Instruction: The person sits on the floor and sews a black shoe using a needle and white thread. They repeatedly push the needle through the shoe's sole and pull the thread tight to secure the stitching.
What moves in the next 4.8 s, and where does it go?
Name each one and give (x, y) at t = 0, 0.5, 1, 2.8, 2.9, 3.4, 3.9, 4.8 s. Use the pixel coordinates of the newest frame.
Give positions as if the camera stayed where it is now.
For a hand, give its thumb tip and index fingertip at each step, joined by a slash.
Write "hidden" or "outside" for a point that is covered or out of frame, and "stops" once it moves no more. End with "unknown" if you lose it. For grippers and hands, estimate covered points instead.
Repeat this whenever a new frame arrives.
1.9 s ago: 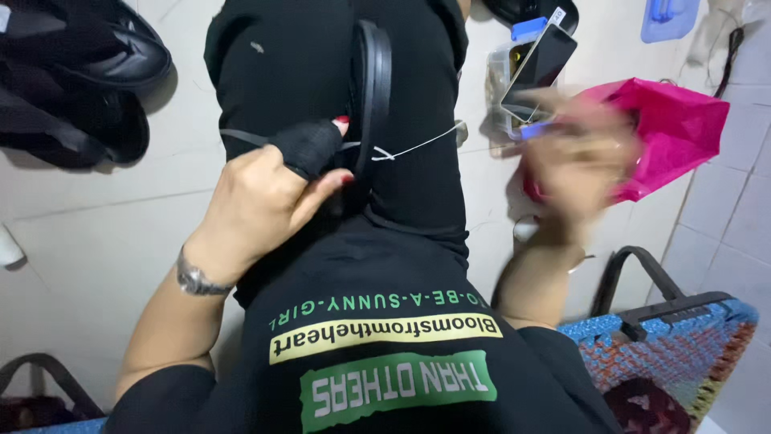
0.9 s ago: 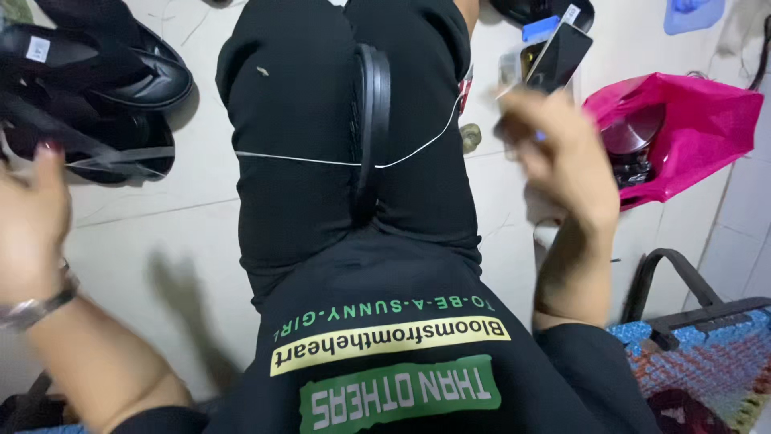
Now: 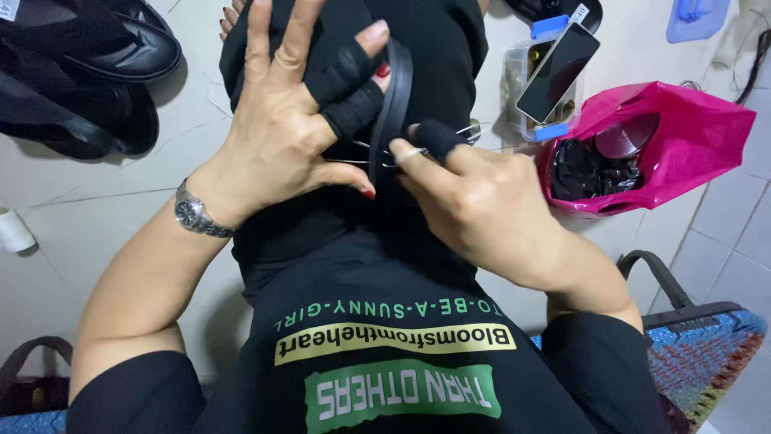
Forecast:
wooden-handled sewing awl: (436, 157) (451, 168) (446, 171) (557, 135) (456, 186) (512, 77) (464, 139) (434, 145)
white thread: (388, 165) (364, 166) (377, 152) (358, 185) (346, 180) (389, 164) (358, 146) (358, 146)
left hand: (382, 197)/(392, 77) (308, 220)/(323, 202) (399, 184)/(348, 172) (349, 184)/(317, 192) (362, 221)/(316, 212) (363, 222)/(332, 229) unknown
right hand: (405, 173)/(394, 144) (576, 101)/(581, 77) (449, 175)/(419, 149) (534, 116)/(555, 79) (435, 183)/(433, 158) (490, 62)/(509, 67) (461, 151)/(443, 112) (403, 162)/(398, 130)

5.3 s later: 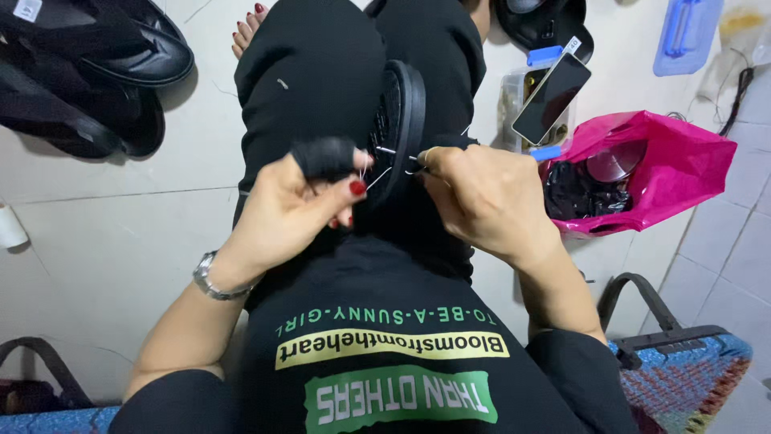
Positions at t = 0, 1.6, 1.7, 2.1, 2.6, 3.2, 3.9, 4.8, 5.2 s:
wooden-handled sewing awl: (429, 163) (507, 197) (497, 201) (488, 200) (658, 182) (510, 186) (559, 107) (469, 160) (479, 166)
white thread: (378, 178) (416, 169) (414, 169) (431, 172) (406, 169) (404, 171) (376, 162) stops
left hand: (359, 189)/(371, 167) (375, 213)/(319, 136) (387, 209)/(336, 131) (412, 202)/(386, 140) (131, 122)/(79, 113) (379, 277)/(400, 232) (125, 102)/(89, 64) (395, 202)/(398, 79) (371, 192)/(369, 83)
right hand: (430, 171)/(431, 156) (450, 221)/(496, 167) (441, 198)/(486, 174) (490, 200)/(464, 188) (720, 146)/(724, 143) (466, 202)/(459, 195) (542, 114)/(549, 83) (460, 171)/(426, 138) (487, 119)/(483, 71)

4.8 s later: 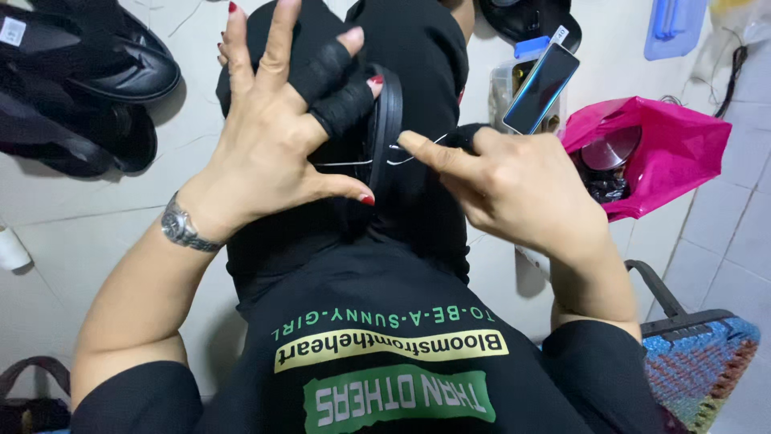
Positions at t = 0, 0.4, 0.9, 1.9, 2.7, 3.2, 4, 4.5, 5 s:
black sandal: (384, 133) (382, 129) (382, 129) (382, 129) (382, 129) (382, 129) (390, 141) (371, 145) (371, 145)
wooden-handled sewing awl: (453, 157) (462, 162) (462, 162) (459, 169) (399, 152) (497, 209) (496, 172) (591, 162) (445, 182)
white thread: (361, 163) (361, 163) (361, 163) (398, 130) (333, 164) (388, 164) (418, 162) (387, 159) (379, 159)
left hand: (381, 202)/(375, 81) (356, 195)/(346, 86) (318, 123)/(287, 53) (302, 205)/(290, 190) (345, 185)/(339, 174) (371, 194)/(326, 144) (401, 198)/(364, 138) (215, 157)/(181, 194) (347, 214)/(347, 166)
right hand: (445, 168)/(408, 137) (469, 115)/(462, 67) (513, 87)/(558, 101) (393, 168)/(395, 152) (404, 159)/(422, 156) (471, 224)/(474, 161) (465, 182)/(449, 175) (656, 127)/(658, 131) (418, 189)/(423, 133)

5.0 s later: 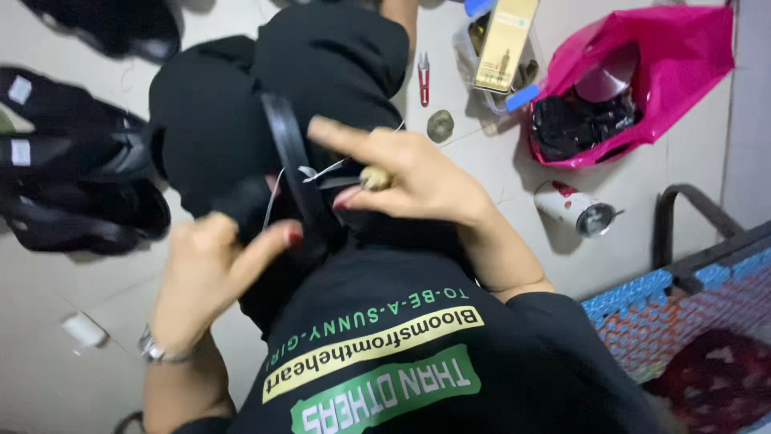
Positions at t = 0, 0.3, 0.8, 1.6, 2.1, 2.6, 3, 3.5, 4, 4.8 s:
black sandal: (293, 163) (293, 163) (293, 163) (293, 163) (275, 158) (257, 168) (217, 183) (217, 183) (217, 183) (299, 161)
wooden-handled sewing awl: (373, 178) (404, 147) (312, 136) (454, 75) (361, 166) (352, 180) (338, 179) (330, 172) (418, 214) (417, 199)
white thread: (311, 175) (312, 179) (378, 86) (324, 183) (272, 197) (272, 197) (287, 197) (299, 184) (305, 207) (348, 183)
left hand: (291, 238)/(276, 193) (275, 222)/(231, 156) (301, 243)/(286, 254) (144, 257)/(167, 256) (307, 220)/(231, 117) (318, 207)/(261, 117) (286, 206)/(259, 187) (311, 209)/(294, 194) (309, 221)/(230, 178) (323, 190)/(277, 125)
right hand: (344, 194)/(328, 140) (389, 144)/(380, 155) (273, 147)/(271, 59) (422, 106)/(425, 66) (365, 173)/(314, 170) (359, 179)/(310, 178) (333, 182)/(334, 165) (339, 178)/(327, 169) (393, 240)/(395, 190) (396, 206)/(402, 201)

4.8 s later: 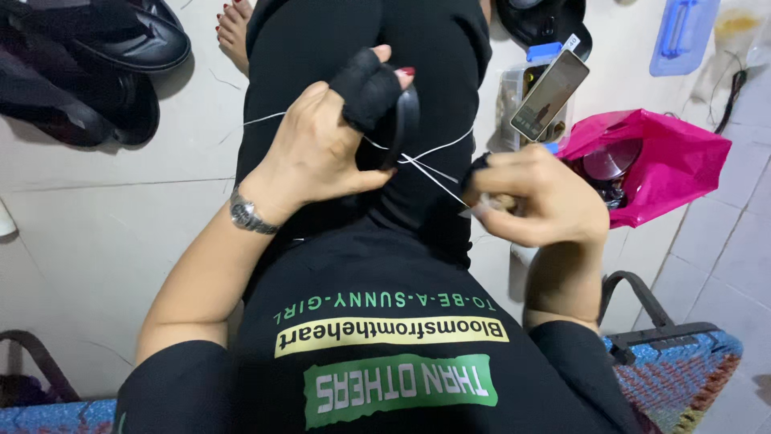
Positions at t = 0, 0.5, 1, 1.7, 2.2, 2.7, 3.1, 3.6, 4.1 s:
black sandal: (400, 121) (376, 112) (376, 112) (376, 112) (376, 112) (376, 112) (388, 106) (388, 105) (382, 114)
wooden-handled sewing awl: (496, 203) (620, 179) (455, 175) (508, 130) (476, 139) (445, 147) (444, 149) (428, 152) (421, 147)
white thread: (416, 163) (380, 159) (388, 157) (411, 160) (386, 150) (359, 139) (359, 139) (359, 139) (349, 156)
left hand: (391, 160)/(398, 77) (168, 104)/(134, 110) (349, 201)/(345, 177) (298, 241)/(277, 248) unknown
right hand: (474, 202)/(477, 199) (666, 153)/(683, 147) (423, 178)/(426, 139) (481, 118)/(479, 129) (526, 164)/(531, 133) (438, 150)/(404, 133) (438, 156)/(402, 133) (431, 157)/(394, 140) (418, 156)/(418, 135)

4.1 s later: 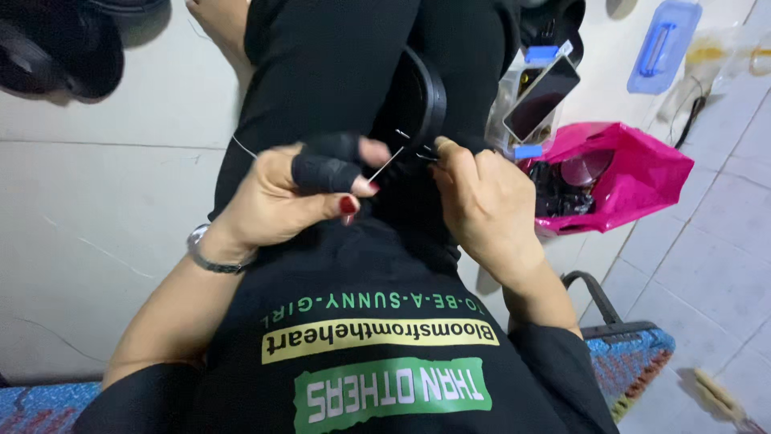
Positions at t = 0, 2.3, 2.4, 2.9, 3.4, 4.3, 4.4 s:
black sandal: (416, 108) (416, 108) (416, 108) (416, 108) (416, 108) (416, 129) (417, 130)
wooden-handled sewing awl: (443, 157) (617, 203) (674, 231) (465, 193) (536, 125) (473, 171) (473, 171)
white thread: (385, 165) (409, 164) (400, 165) (419, 171) (410, 167) (391, 157) (391, 157)
left hand: (358, 198)/(369, 184) (274, 132)/(258, 112) (163, 82)/(125, 45) (383, 226)/(344, 224) (359, 239)/(300, 249) (410, 184)/(418, 81) (415, 182)/(420, 82)
right hand: (438, 165)/(442, 145) (655, 178)/(659, 177) (726, 216)/(730, 218) (434, 201)/(435, 174) (512, 105)/(516, 118) (459, 179)/(437, 155) (462, 178)/(438, 155)

